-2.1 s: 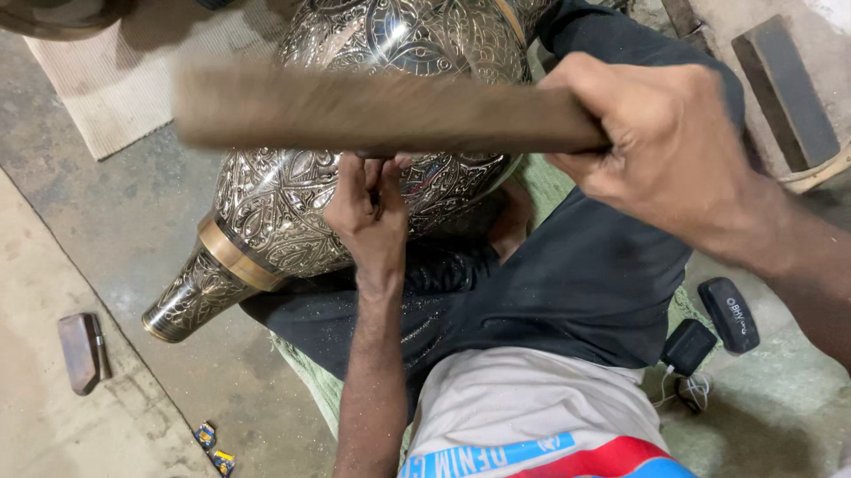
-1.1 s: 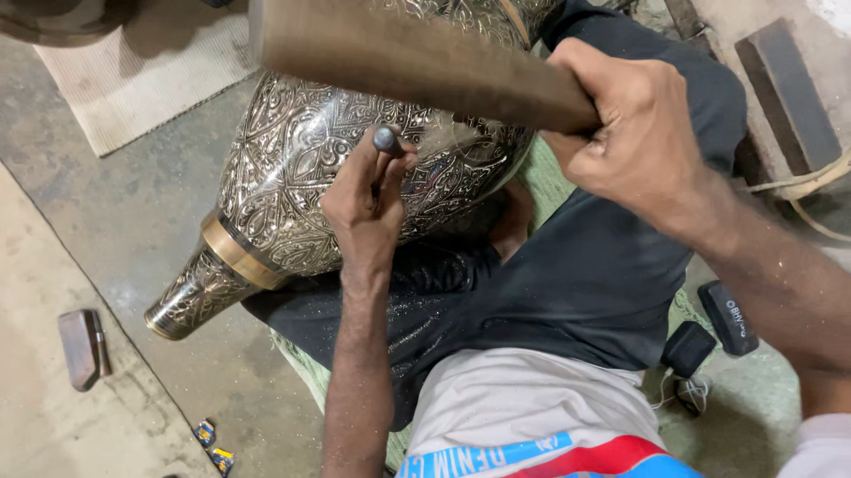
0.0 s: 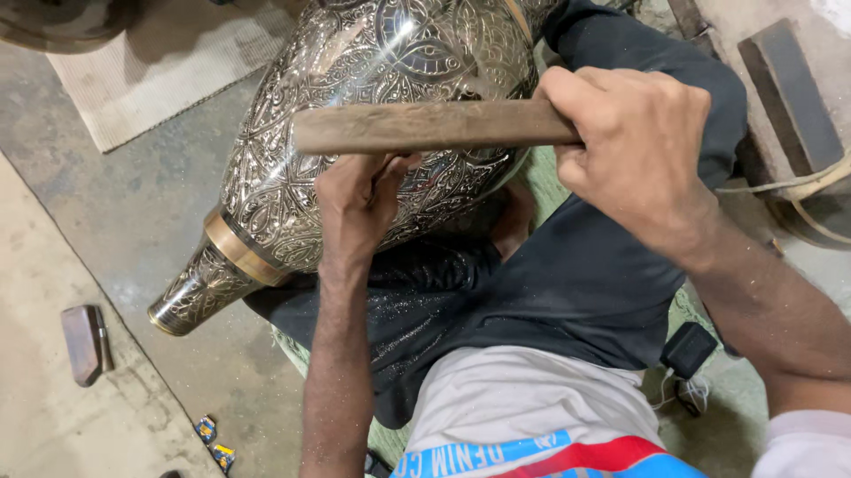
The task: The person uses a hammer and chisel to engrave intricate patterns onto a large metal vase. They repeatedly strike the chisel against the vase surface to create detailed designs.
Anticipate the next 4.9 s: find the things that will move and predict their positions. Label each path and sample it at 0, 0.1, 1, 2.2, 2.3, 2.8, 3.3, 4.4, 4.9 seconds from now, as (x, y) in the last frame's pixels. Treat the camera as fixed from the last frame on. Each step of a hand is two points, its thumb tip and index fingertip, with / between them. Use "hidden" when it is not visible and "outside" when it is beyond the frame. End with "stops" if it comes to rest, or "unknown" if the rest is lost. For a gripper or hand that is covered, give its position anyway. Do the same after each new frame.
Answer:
flat wooden mallet stick: (445, 126) (462, 63) (467, 125) (422, 105) (443, 134) (465, 118) (471, 122) (514, 112) (531, 112)
metal chisel: (386, 165) (396, 148) (400, 156) (370, 167) (372, 171) (372, 166) (383, 165) (399, 162) (396, 166)
left hand: (407, 158)/(404, 138) (401, 155)/(401, 125) (409, 155)/(412, 138) (393, 166)/(381, 144) (392, 165)/(378, 143) (388, 163)/(387, 146) (396, 162)/(394, 153) (399, 172)/(404, 148) (415, 154)/(407, 129)
right hand: (566, 124)/(557, 106) (548, 122)/(557, 108) (580, 136)/(567, 116) (541, 173)/(551, 132) (551, 158)/(563, 126) (582, 141)/(574, 118) (574, 140)/(563, 121) (543, 170)/(563, 138) (588, 170)/(608, 134)

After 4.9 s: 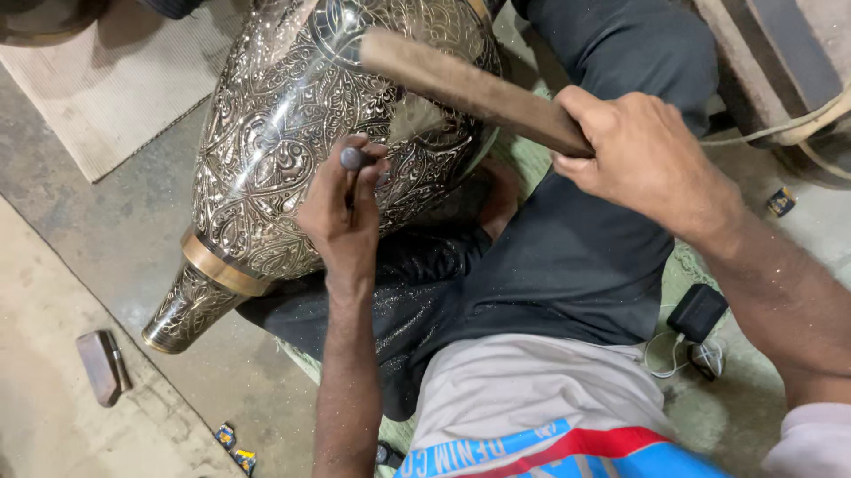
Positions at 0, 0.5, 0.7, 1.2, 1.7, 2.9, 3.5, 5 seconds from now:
flat wooden mallet stick: (485, 98) (451, 144) (478, 116) (733, 88) (605, 53) (499, 117) (477, 116) (613, 68)
metal chisel: (352, 170) (350, 189) (322, 170) (125, 274) (317, 152) (426, 138) (414, 134) (424, 136)
left hand: (370, 156)/(357, 132) (360, 169)/(357, 161) (341, 168)/(326, 149) (159, 259)/(101, 256) (333, 171)/(314, 133) (408, 157)/(425, 121) (405, 156)/(410, 114) (410, 156)/(422, 116)
right hand: (550, 152)/(566, 113) (559, 147)/(550, 118) (598, 133)/(592, 109) (657, 100)/(689, 91) (568, 166)/(576, 171) (542, 172)/(548, 145) (546, 158)/(555, 130) (551, 134)/(565, 134)

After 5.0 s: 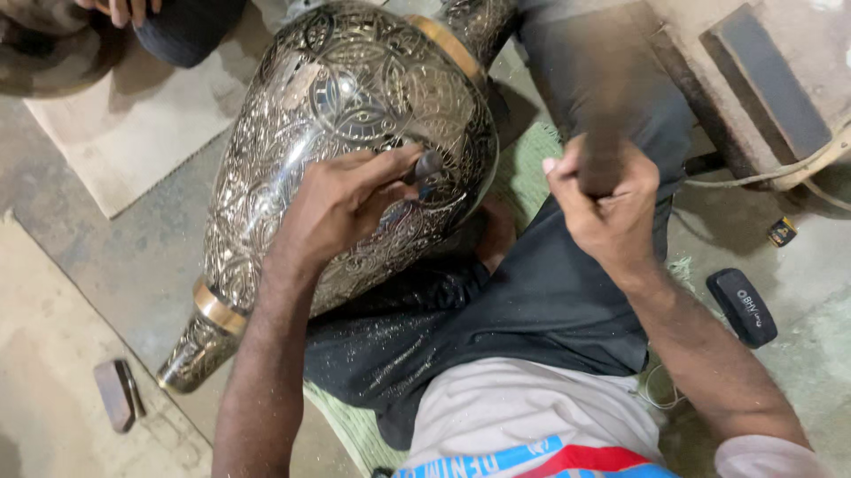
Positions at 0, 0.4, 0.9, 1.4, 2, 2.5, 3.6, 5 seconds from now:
flat wooden mallet stick: (606, 106) (508, 148) (518, 154) (503, 168) (524, 175) (540, 180) (527, 165) (463, 95)
metal chisel: (423, 169) (429, 167) (420, 163) (415, 170) (411, 174) (422, 177) (415, 171) (388, 164)
left hand: (410, 188)/(421, 150) (413, 185)/(427, 152) (408, 185)/(419, 149) (419, 184)/(420, 162) (413, 189)/(418, 170) (410, 199)/(426, 165) (398, 182)/(419, 157) (381, 183)/(386, 149)
right hand: (546, 168)/(560, 169) (555, 182)/(562, 160) (552, 227)/(568, 185) (561, 222)/(564, 198) (589, 198)/(583, 178) (587, 211)/(595, 194) (582, 210)/(572, 153) (531, 158)/(542, 124)

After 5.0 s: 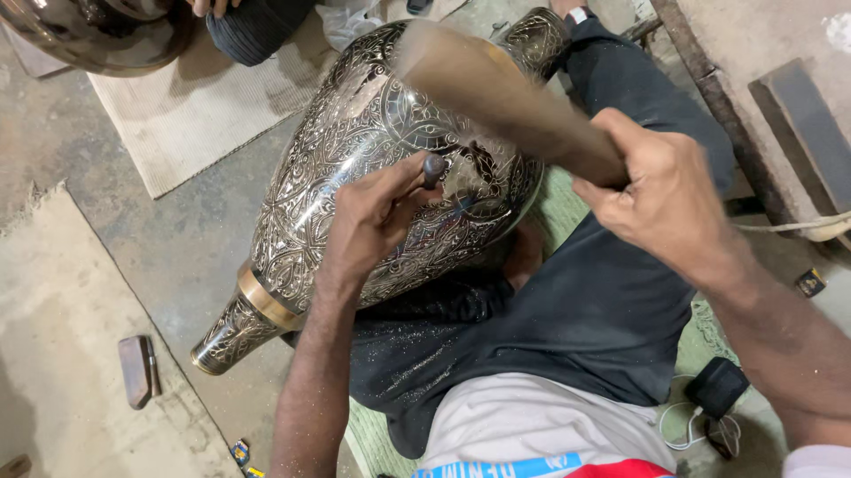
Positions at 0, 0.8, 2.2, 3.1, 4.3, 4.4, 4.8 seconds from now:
flat wooden mallet stick: (516, 113) (522, 142) (583, 122) (707, 172) (438, 136) (430, 145) (441, 154)
metal chisel: (431, 173) (442, 177) (452, 184) (332, 156) (390, 198) stops
left hand: (422, 190)/(432, 158) (434, 197)/(446, 163) (427, 196)/(455, 171) (356, 180)/(334, 145) (399, 209)/(392, 185) stops
right hand: (575, 177)/(590, 146) (587, 183)/(587, 157) (589, 182)/(602, 166) (614, 231)/(634, 227) (542, 144)/(538, 104) (550, 145)/(534, 109) (552, 137)/(544, 109)

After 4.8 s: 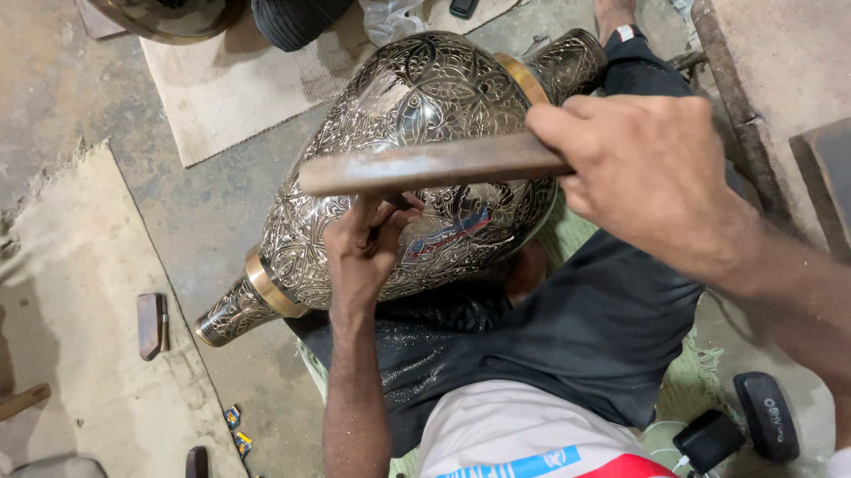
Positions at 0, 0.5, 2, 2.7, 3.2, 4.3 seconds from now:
flat wooden mallet stick: (445, 163) (419, 177) (472, 166) (503, 164) (621, 73) (644, 128)
metal chisel: (395, 200) (399, 209) (404, 193) (416, 191) (436, 188) (447, 200)
left hand: (400, 210)/(400, 184) (409, 208)/(410, 196) (406, 197)/(416, 183) (408, 210)/(418, 175) (415, 206)/(431, 180) (418, 217)/(446, 190)
right hand: (561, 161)/(556, 133) (547, 155)/(527, 133) (575, 179)/(558, 158) (556, 182)/(550, 159) (539, 181)/(546, 180) (544, 194)/(553, 200)

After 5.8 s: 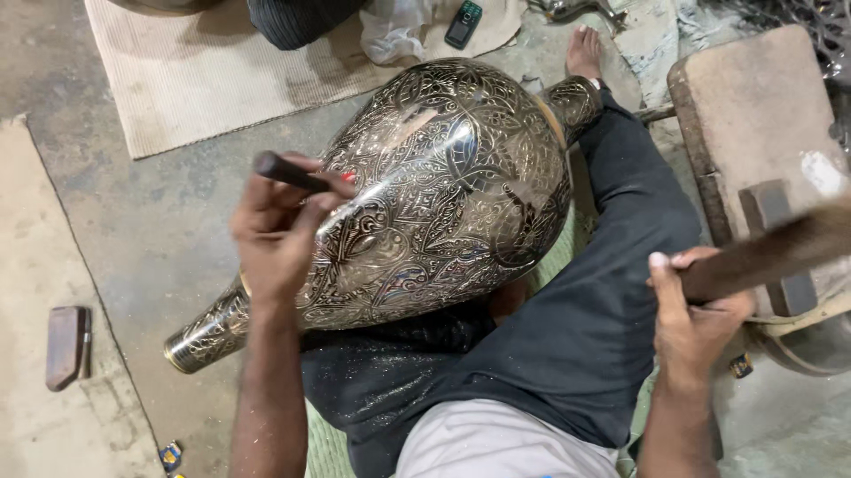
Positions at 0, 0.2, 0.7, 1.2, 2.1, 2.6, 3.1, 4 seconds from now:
flat wooden mallet stick: (769, 255) (753, 253) (695, 227) (557, 192) (615, 134) (575, 155) (565, 189) (574, 166)
metal chisel: (300, 177) (312, 189) (433, 188) (457, 193) (468, 194) (474, 196) (468, 199) (469, 202)
left hand: (334, 190)/(323, 165) (334, 207)/(319, 175) (440, 211)/(438, 175) (445, 215)/(458, 177) (450, 220)/(462, 186) (460, 222)/(471, 185) (459, 220)/(467, 182) (456, 222)/(472, 190)
right hand: (655, 255)/(672, 264) (645, 273)/(663, 274) (615, 299)/(626, 273) (607, 248)/(616, 227) (607, 208)/(617, 196) (611, 211)/(620, 193) (603, 234)/(615, 195) (613, 235)/(619, 166)

